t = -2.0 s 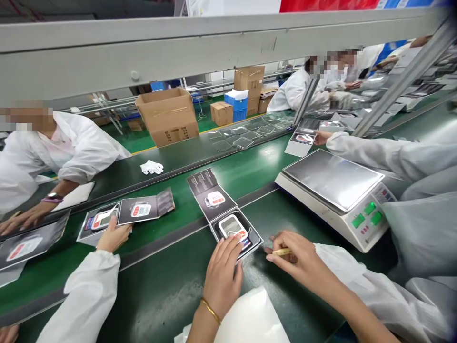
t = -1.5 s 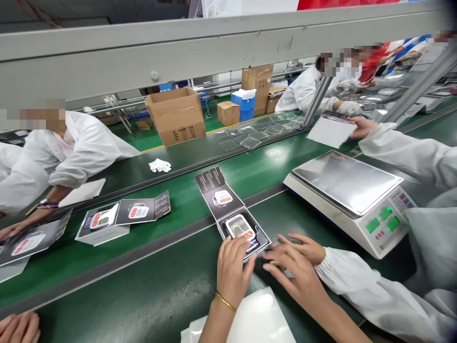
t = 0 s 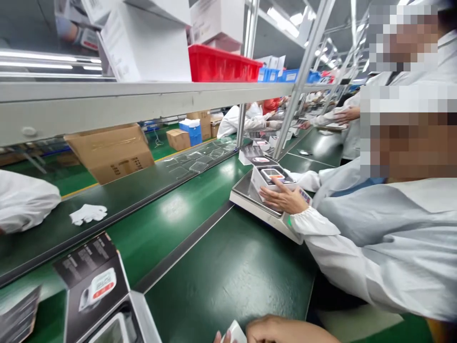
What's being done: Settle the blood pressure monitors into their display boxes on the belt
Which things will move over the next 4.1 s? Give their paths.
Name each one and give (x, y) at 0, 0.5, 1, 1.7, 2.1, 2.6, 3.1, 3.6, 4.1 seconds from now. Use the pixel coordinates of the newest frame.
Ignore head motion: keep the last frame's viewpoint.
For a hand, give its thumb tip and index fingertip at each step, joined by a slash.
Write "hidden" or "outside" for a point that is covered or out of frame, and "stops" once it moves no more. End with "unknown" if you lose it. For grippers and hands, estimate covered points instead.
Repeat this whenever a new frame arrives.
small wooden stick: hidden hidden hidden (232, 285) (233, 298) (257, 315) outside (276, 332) (238, 260)
open blood pressure monitor box: (275, 185) (275, 185) (245, 211) (187, 262) (187, 261) (152, 293) (127, 316) stops
open blood pressure monitor box: hidden (267, 183) (267, 183) (267, 183) (267, 183) (267, 183) (267, 183) (267, 183) (196, 258)
right hand: outside (227, 259)/(227, 263) (229, 276)/(236, 289) (222, 291)/(229, 289) (223, 304)/(220, 298) (247, 326)/(249, 320) outside outside (232, 266)/(238, 264)

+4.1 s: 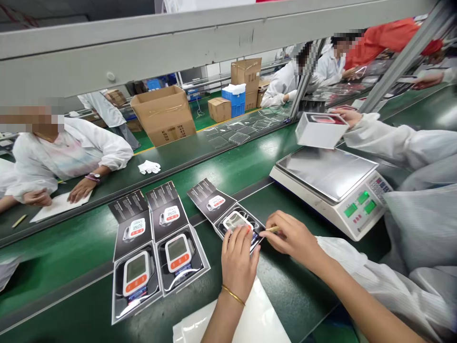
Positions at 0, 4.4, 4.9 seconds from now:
open blood pressure monitor box: (228, 217) outside outside
right hand: (263, 233)/(269, 234) (306, 187)/(301, 176) (284, 230)/(272, 237)

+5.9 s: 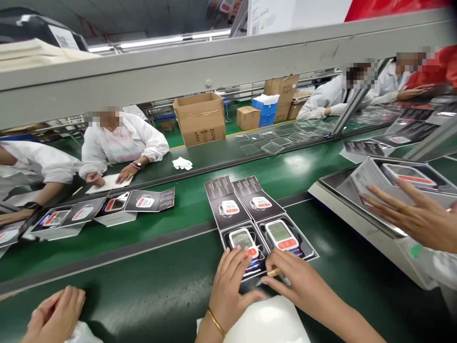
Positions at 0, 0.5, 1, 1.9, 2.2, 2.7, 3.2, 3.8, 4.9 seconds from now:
small wooden stick: (273, 272) (266, 298) (253, 322) (245, 322) (255, 307) (276, 277) (264, 302) (248, 312) (319, 254)
open blood pressure monitor box: (236, 231) (234, 233) (139, 211) stops
open blood pressure monitor box: (274, 223) (274, 223) (274, 223) (274, 223) (274, 223) (232, 238) (230, 240) (98, 227) (98, 227)
open blood pressure monitor box: (400, 183) (400, 183) (400, 183) (400, 183) (400, 183) (400, 183) (400, 183) (400, 183) (266, 223)
left hand: (267, 296)/(254, 258) (246, 275)/(250, 258) (209, 328)/(213, 301) outside/(225, 316) outside/(227, 316) (263, 317)/(247, 272) (248, 281)/(250, 261) outside/(211, 313) (294, 256)/(294, 241)
right hand: (263, 273)/(271, 273) (260, 300)/(251, 272) (250, 321)/(251, 321) (247, 321)/(245, 326) (239, 331)/(240, 331) (265, 280)/(274, 280) (260, 303)/(249, 282) (245, 311)/(247, 313) (308, 251)/(316, 256)

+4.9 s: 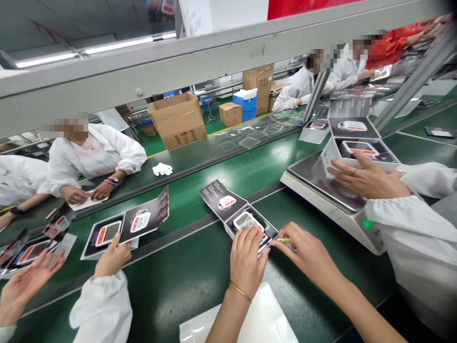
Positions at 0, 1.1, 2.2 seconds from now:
small wooden stick: (285, 241) (224, 329) (276, 256)
open blood pressure monitor box: (239, 219) (162, 252) (162, 252)
open blood pressure monitor box: (357, 152) (357, 152) (238, 219)
left hand: (265, 246)/(265, 232) outside/(201, 321) (259, 278)/(254, 253)
right hand: (275, 240)/(283, 244) (222, 329)/(221, 331) (264, 258)/(272, 258)

